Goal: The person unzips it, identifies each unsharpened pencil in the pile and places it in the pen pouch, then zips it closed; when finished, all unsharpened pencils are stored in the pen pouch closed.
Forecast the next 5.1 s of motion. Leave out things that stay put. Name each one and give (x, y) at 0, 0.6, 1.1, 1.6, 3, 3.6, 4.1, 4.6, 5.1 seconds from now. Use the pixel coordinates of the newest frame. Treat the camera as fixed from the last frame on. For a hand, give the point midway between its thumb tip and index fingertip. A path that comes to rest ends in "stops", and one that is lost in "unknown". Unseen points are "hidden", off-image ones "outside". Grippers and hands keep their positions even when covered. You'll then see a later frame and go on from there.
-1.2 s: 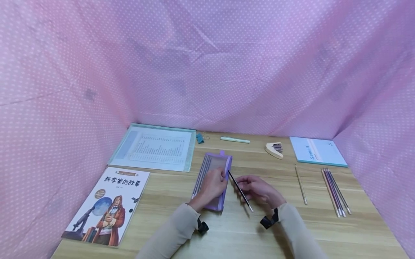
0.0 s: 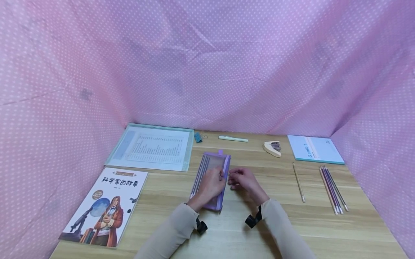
purple mesh pen pouch: (210, 181) (210, 179) (210, 180) (209, 180) (219, 173) (227, 173) stops
left hand: (222, 181) (221, 177) (221, 178) (222, 182) (205, 199) (202, 180) stops
right hand: (229, 175) (239, 162) (237, 160) (224, 156) (242, 163) (254, 175) (252, 179) (209, 193) (207, 191)

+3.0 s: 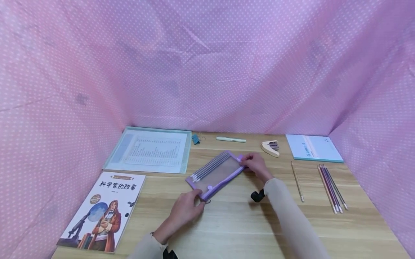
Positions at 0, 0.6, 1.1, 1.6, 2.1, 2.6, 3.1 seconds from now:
purple mesh pen pouch: (216, 175) (225, 174) stops
left hand: (202, 201) (200, 182) stops
right hand: (240, 164) (252, 176) (250, 179) (206, 195) (204, 193) (218, 190) (241, 187)

